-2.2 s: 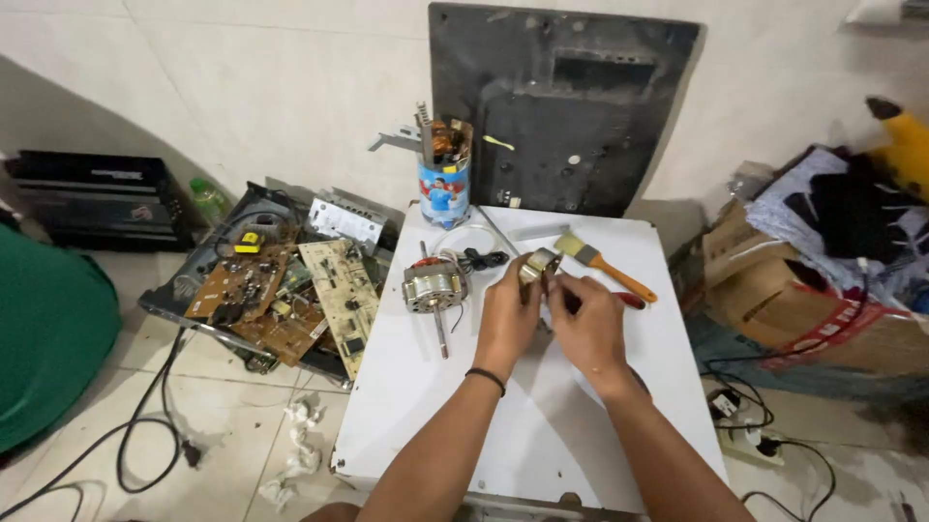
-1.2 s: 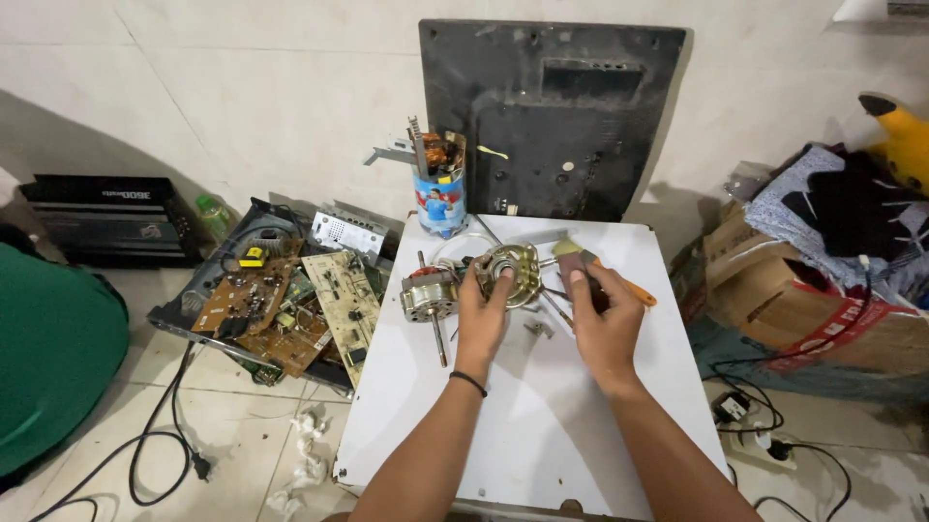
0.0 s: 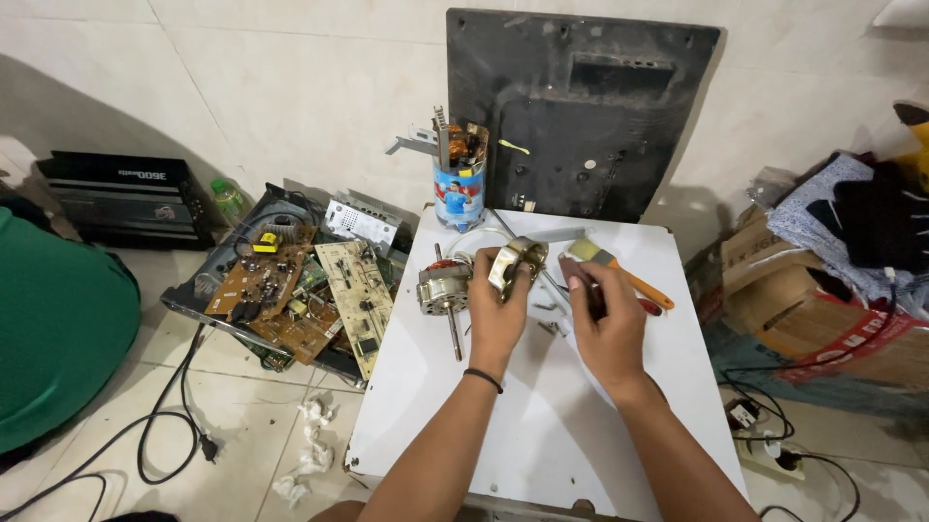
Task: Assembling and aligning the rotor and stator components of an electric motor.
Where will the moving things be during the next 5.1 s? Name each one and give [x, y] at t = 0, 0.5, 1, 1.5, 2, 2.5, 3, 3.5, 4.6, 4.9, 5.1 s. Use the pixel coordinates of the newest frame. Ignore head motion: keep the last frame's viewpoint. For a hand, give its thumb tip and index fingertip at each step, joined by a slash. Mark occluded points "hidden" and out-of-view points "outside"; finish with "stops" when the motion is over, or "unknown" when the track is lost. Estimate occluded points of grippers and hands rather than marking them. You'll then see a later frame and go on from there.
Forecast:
brass-colored motor end cover: [517, 268] [528, 273] stops
folded brown sandpaper: [579, 280] [560, 284] [556, 295] [552, 294] [554, 297] [558, 291] [555, 295] [556, 291] [561, 291] [561, 293] [557, 299]
left hand: [526, 267]/[514, 255] [532, 274]/[531, 234] [540, 290]/[546, 244] stops
right hand: [574, 281]/[576, 270] [555, 294]/[543, 277] [547, 321]/[540, 305] [545, 318]/[538, 314] [548, 321]/[539, 312] [558, 307]/[551, 307] [549, 314]/[539, 312] [549, 316]/[542, 307] [554, 312]/[547, 307] [557, 313]/[545, 309] [549, 315]/[540, 308]

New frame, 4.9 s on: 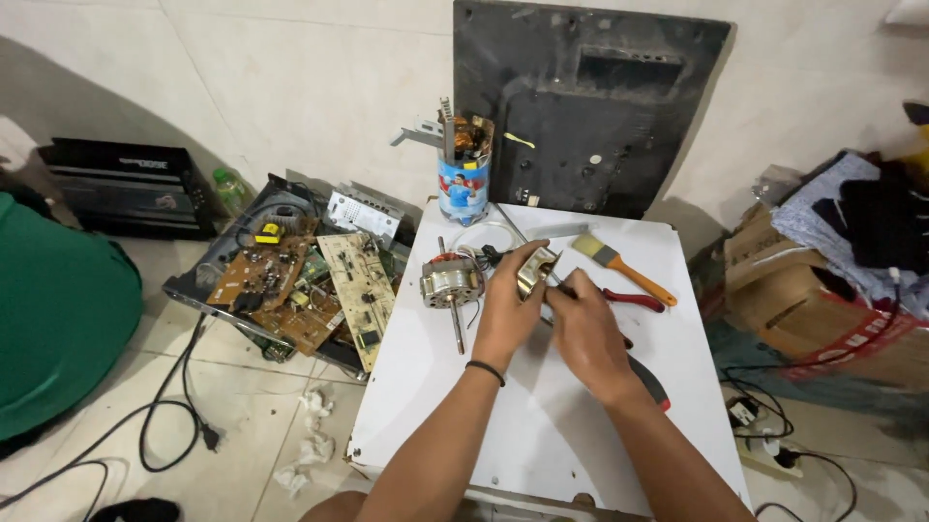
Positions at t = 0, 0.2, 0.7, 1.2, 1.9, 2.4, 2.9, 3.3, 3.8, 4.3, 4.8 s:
brass-colored motor end cover: [536, 271] [534, 271] [536, 273] [536, 271] [533, 273] [532, 269] [536, 272] [530, 272] [530, 273] [522, 262] [522, 258]
folded brown sandpaper: [562, 287] [557, 293] [557, 292] [564, 283] [554, 293] [553, 290] [560, 287] [554, 292] [552, 293] [595, 268] [585, 266]
left hand: [538, 280]/[547, 236] [538, 280]/[544, 235] [540, 282]/[547, 236] [543, 279]/[548, 235] [538, 285]/[543, 239] [537, 280]/[541, 234] [543, 284]/[544, 237] [536, 280]/[540, 238] [539, 278]/[542, 241] [528, 261]/[518, 248] [528, 262]/[514, 246]
right hand: [558, 307]/[546, 303] [550, 309]/[541, 302] [555, 309]/[539, 302] [563, 304]/[551, 292] [553, 310]/[539, 305] [547, 306]/[537, 302] [558, 299]/[546, 297] [555, 306]/[544, 310] [552, 308]/[537, 306] [590, 269]/[587, 255] [581, 269]/[577, 253]

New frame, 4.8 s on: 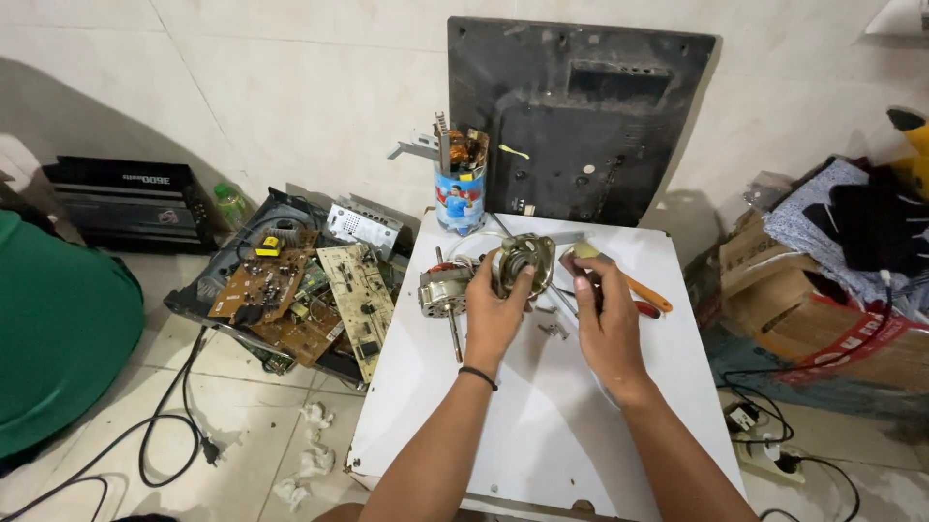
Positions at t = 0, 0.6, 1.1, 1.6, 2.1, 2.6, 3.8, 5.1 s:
brass-colored motor end cover: [523, 265] [532, 273] [537, 273] [548, 276] [540, 274] [538, 275] [541, 278] [547, 268]
folded brown sandpaper: [585, 274] [567, 279] [552, 292] [568, 280] [567, 295] [600, 268] [577, 282] [567, 315]
left hand: [528, 269]/[515, 253] [534, 272]/[516, 256] [537, 280]/[526, 263] [545, 279]/[540, 268] [538, 272]/[525, 256] [527, 270]/[516, 253] [536, 274]/[527, 257] [534, 264]/[534, 248]
right hand: [581, 277]/[577, 261] [558, 290]/[564, 259] [537, 318]/[533, 308] [570, 300]/[561, 278] [560, 296]/[552, 281] [593, 275]/[592, 265] [568, 284]/[574, 257] [554, 280]/[552, 279]

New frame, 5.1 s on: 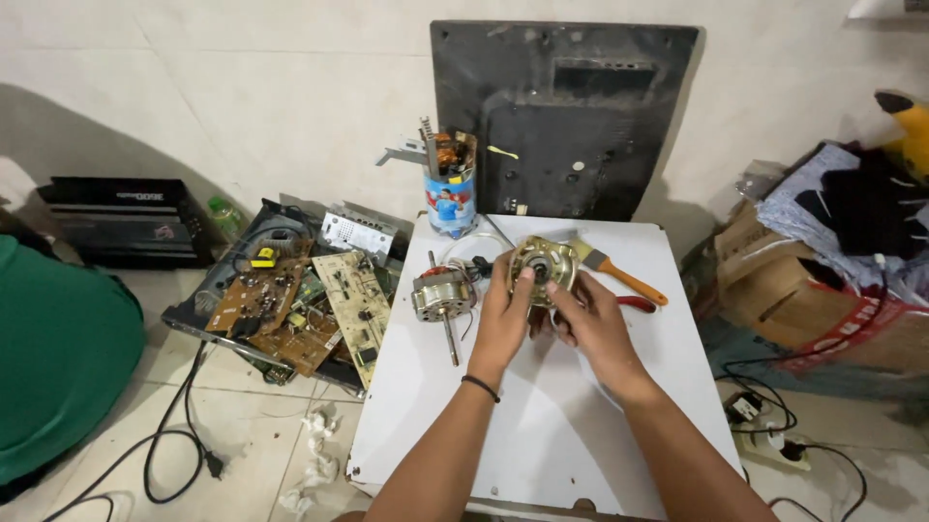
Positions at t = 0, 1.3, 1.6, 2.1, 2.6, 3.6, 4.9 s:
brass-colored motor end cover: [541, 271] [574, 269] stops
folded brown sandpaper: [563, 318] [606, 267] [544, 300] [550, 303] [575, 299] [549, 312] [615, 303]
rotor with shaft and metal housing: [441, 302] [457, 295] [473, 286] [522, 291] [542, 299] [528, 310] [588, 275]
copper-wound stator with wires: [438, 278] [443, 273] [451, 269] [501, 272] [523, 278] [488, 273] [467, 272]
left hand: [528, 268]/[528, 252] [444, 261]/[432, 251] [453, 259]/[441, 241] [504, 263]/[494, 240] [536, 277]/[538, 244] [474, 248]/[481, 227] [458, 251]/[454, 236]
right hand: [548, 284]/[547, 282] [580, 269]/[607, 254] [515, 314]/[536, 299] [501, 308]/[528, 273] [525, 306]/[562, 318] [515, 333]/[551, 279] [628, 263]/[583, 258]

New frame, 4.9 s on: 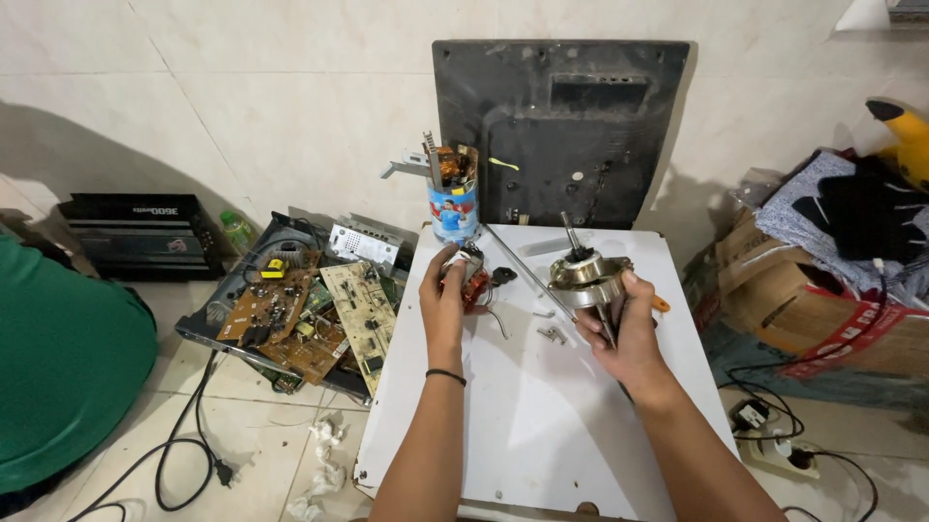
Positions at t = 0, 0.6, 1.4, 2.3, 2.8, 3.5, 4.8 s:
folded brown sandpaper: [617, 309] hidden hidden hidden [634, 280] [636, 277] [613, 284]
rotor with shaft and metal housing: [589, 281] [597, 278] [602, 305] [598, 293] [584, 282] [588, 280] [570, 287]
copper-wound stator with wires: [469, 281] [470, 282] [472, 283] [472, 282] [481, 284] [507, 295] [505, 290]
left hand: [460, 260]/[456, 245] [460, 261]/[456, 247] [459, 261]/[455, 249] [464, 261]/[460, 246] [491, 272]/[480, 248] [528, 319]/[509, 250] [535, 281]/[538, 266]
right hand: [629, 269]/[585, 265] [646, 266]/[590, 272] [656, 287]/[588, 283] [652, 275]/[593, 280] [603, 286]/[604, 294] [608, 277]/[609, 291] [576, 281]/[593, 306]

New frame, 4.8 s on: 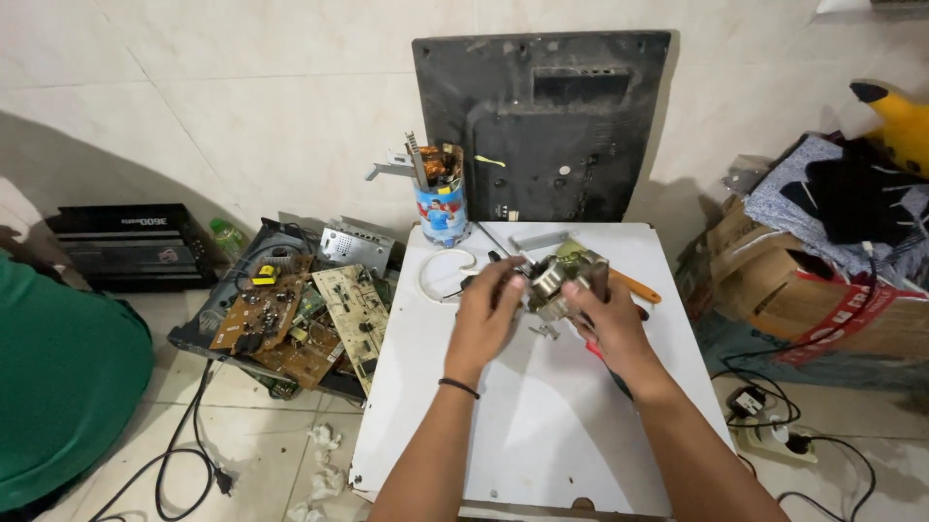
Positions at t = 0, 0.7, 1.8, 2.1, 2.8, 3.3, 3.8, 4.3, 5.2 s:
folded brown sandpaper: [598, 280] [583, 295] [572, 314] [571, 320] [561, 323] [545, 332] [534, 338] [541, 344] [541, 346]
rotor with shaft and metal housing: [556, 284] [542, 290] [525, 311] [530, 315] [528, 315] [518, 319] [508, 323] [513, 328] [522, 324]
copper-wound stator with wires: [491, 290] [469, 297] stops
left hand: [520, 279]/[524, 264] [539, 295]/[523, 295] [532, 319]/[527, 289] [540, 334]/[534, 290] [537, 329]/[529, 295] [536, 324]/[519, 293] [538, 335]/[504, 287] [537, 333]/[511, 302] [541, 333]/[518, 293]
right hand: [562, 278]/[579, 302] [525, 318]/[565, 318] [530, 352]/[542, 285] [535, 357]/[537, 291] [533, 365]/[560, 337] [518, 374]/[541, 341] [510, 373]/[526, 334] [522, 382]/[530, 335] [519, 386]/[548, 353]

